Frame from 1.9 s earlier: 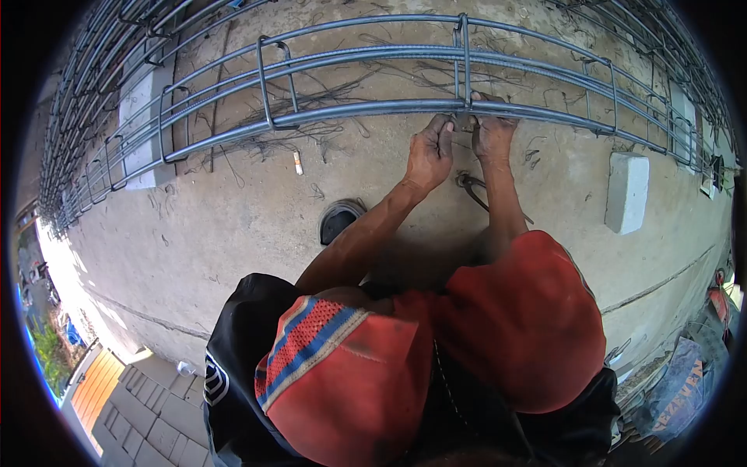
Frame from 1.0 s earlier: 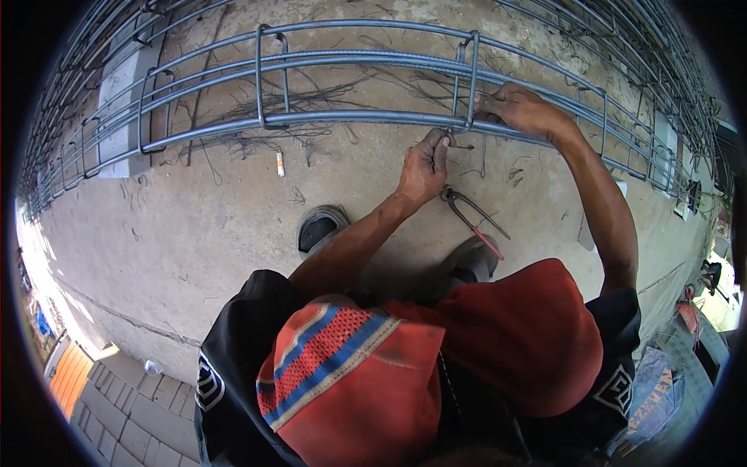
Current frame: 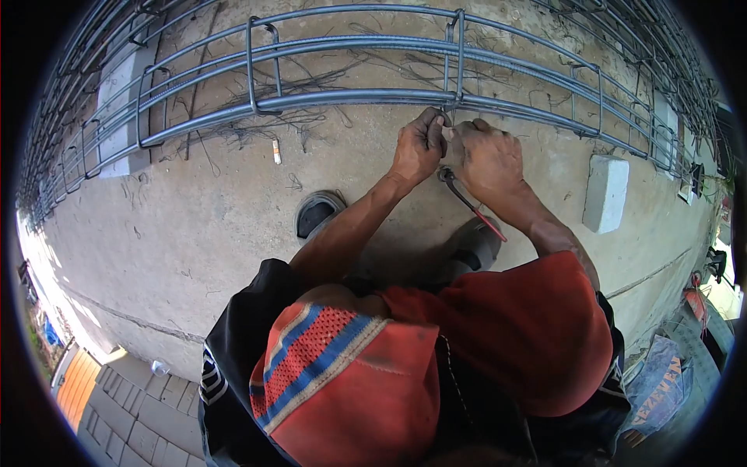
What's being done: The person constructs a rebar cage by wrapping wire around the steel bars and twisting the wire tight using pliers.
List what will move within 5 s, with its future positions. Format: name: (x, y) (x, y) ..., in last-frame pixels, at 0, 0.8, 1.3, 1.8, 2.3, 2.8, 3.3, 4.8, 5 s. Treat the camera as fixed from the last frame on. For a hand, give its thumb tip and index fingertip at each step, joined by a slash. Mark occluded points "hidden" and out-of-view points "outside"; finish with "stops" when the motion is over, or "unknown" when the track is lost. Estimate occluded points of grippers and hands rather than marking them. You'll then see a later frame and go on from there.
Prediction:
tie pliers with one red handle: (469, 201) (469, 201) (469, 201) (469, 201) (461, 197) (463, 197) (420, 177) (434, 196) (421, 194)
left hand: (441, 119)/(446, 126) (447, 122)/(450, 131) (426, 134)/(428, 129) (451, 170)/(453, 155) (444, 111)/(447, 119) (427, 137)/(431, 153) (448, 125)/(434, 121) (469, 124)/(459, 136) (471, 122)/(461, 135)
right hand: (460, 137)/(463, 131) (447, 163)/(447, 150) (464, 124)/(462, 136) (420, 136)/(431, 131) (479, 209)/(481, 186) (480, 213)/(454, 197) (458, 176)/(411, 169) (452, 212)/(431, 202) (452, 219)/(415, 209)

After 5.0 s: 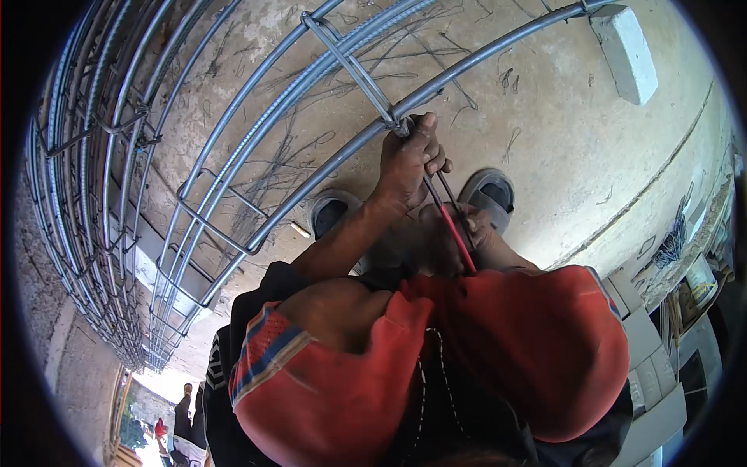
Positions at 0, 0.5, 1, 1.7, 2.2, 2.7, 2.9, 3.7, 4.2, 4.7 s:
tie pliers with one red handle: (439, 187) (450, 175) (443, 163) (442, 163) (448, 163) (444, 172) (441, 168) (448, 155) (448, 160) (447, 169)
left hand: (430, 113)/(430, 135) (349, 119)/(349, 101) (392, 95)/(380, 99) (391, 104)/(382, 97) (393, 100)/(385, 99) (396, 100)/(382, 102) (395, 100)/(383, 102) (397, 104)/(387, 103) (406, 101)/(384, 108) (396, 106)/(387, 103)
right hand: (475, 218)/(436, 224) (495, 206)/(473, 231) (448, 195)/(465, 223) (463, 222)/(466, 191) (490, 207)/(423, 198) (458, 200)/(431, 208) (455, 187)/(423, 198) (474, 183)/(442, 199) (462, 185)/(444, 199) (474, 203)/(454, 208)

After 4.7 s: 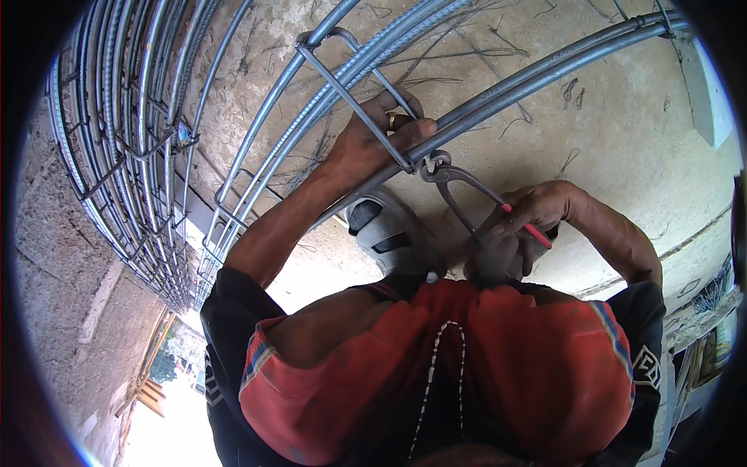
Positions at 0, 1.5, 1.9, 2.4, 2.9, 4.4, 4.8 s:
tie pliers with one red handle: (477, 205) (468, 192) (474, 173) (476, 162) (465, 200) (477, 168) (457, 161)
thin tie wire: (427, 165) (425, 157) (428, 158) (422, 145) (423, 152) (432, 131) (427, 135)
thin tie wire: (522, 110) (522, 110) (522, 110) (522, 110) (522, 110) (522, 110) (507, 84)
left hand: (428, 127)/(419, 120) (423, 121)/(416, 116) (364, 147)/(344, 128) (488, 144)/(489, 167) (486, 163)/(478, 179) (454, 165)/(451, 141) (383, 244)/(376, 229)
right hand: (503, 241)/(482, 241) (466, 205)/(475, 240) (473, 196)/(495, 217) (485, 212)/(493, 197) (515, 239)/(487, 262) (514, 196)/(515, 185) (516, 93)/(518, 84)

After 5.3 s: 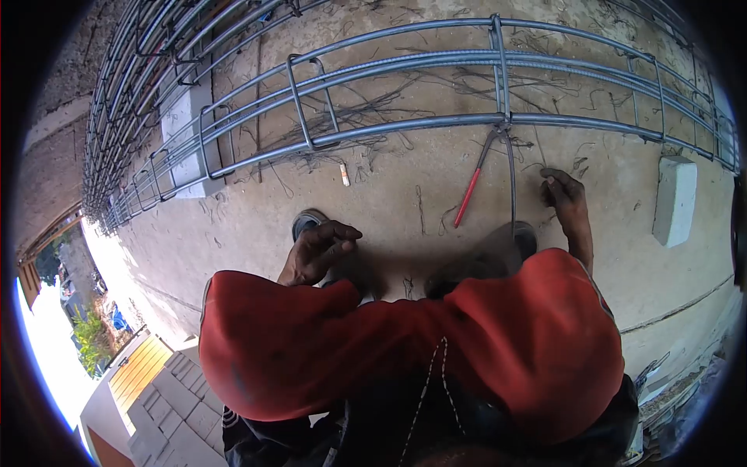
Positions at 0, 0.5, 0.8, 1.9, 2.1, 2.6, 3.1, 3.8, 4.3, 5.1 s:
thin tie wire: (540, 152) (496, 192) (475, 188) (410, 176) (406, 177) (395, 187) (398, 185) (360, 199) (361, 176) (324, 153)
left hand: (349, 251)/(355, 246) (321, 187)/(299, 156) (346, 153)/(321, 126) (332, 149)/(330, 128) (334, 145)/(330, 129) (258, 138)/(252, 124) (294, 65)/(307, 49) (324, 157)/(308, 137) (338, 153)/(325, 139) (324, 162)/(319, 145)
right hand: (550, 178)/(542, 174) (489, 228)/(481, 227) (414, 266)/(410, 271) (427, 209)/(425, 203) (423, 207)/(421, 203) (414, 219)/(412, 216) (407, 226)/(407, 215) (381, 245)/(374, 217) (382, 201)/(369, 189) (335, 167)/(329, 152)

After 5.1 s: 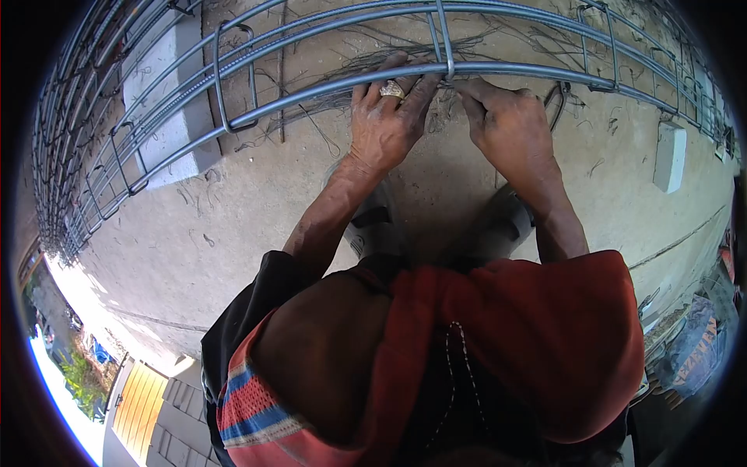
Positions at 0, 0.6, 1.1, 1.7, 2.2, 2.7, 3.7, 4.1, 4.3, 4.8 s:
thin tie wire: (452, 85) (453, 84) (452, 93) (450, 96) (451, 85) (448, 88) (446, 98) (445, 94) (444, 119) (445, 86)
left hand: (425, 99)/(436, 76) (430, 98)/(389, 55) (444, 90)/(436, 79) (446, 84)/(436, 85) (441, 80)/(433, 80) (447, 81)/(441, 81) (440, 88)/(436, 91) (447, 86)/(460, 103) (445, 91)/(453, 116) (448, 111)/(449, 120)
right hand: (472, 104)/(462, 84) (481, 107)/(467, 85) (471, 115)/(455, 86) (467, 115)/(456, 94) (491, 49)/(462, 51) (519, 97)/(528, 77) (453, 121)/(456, 106) (435, 136)/(438, 114) (449, 145)/(459, 123) (447, 93)/(457, 90)

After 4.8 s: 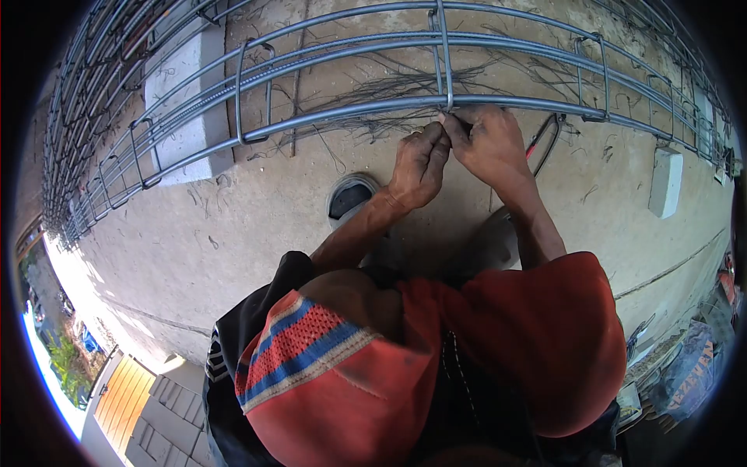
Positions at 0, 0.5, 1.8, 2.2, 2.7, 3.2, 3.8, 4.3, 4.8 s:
thin tie wire: (444, 114) (444, 117) (503, 165) (547, 200) outside outside (439, 9) (438, 4) (445, 17)
left hand: (445, 138)/(446, 146) (419, 129)/(424, 147) (462, 213)/(478, 178) (478, 212)/(500, 191) (396, 55)/(386, 28) (407, 52)/(377, 21) (422, 18)/(414, 29) (431, 26)/(430, 33) (437, 19)/(428, 31)
right hand: (445, 121)/(455, 118) (465, 121)/(468, 113) (537, 190)/(535, 184) (585, 205)/(591, 195) outside outside outside outside (475, 35)/(461, 20)

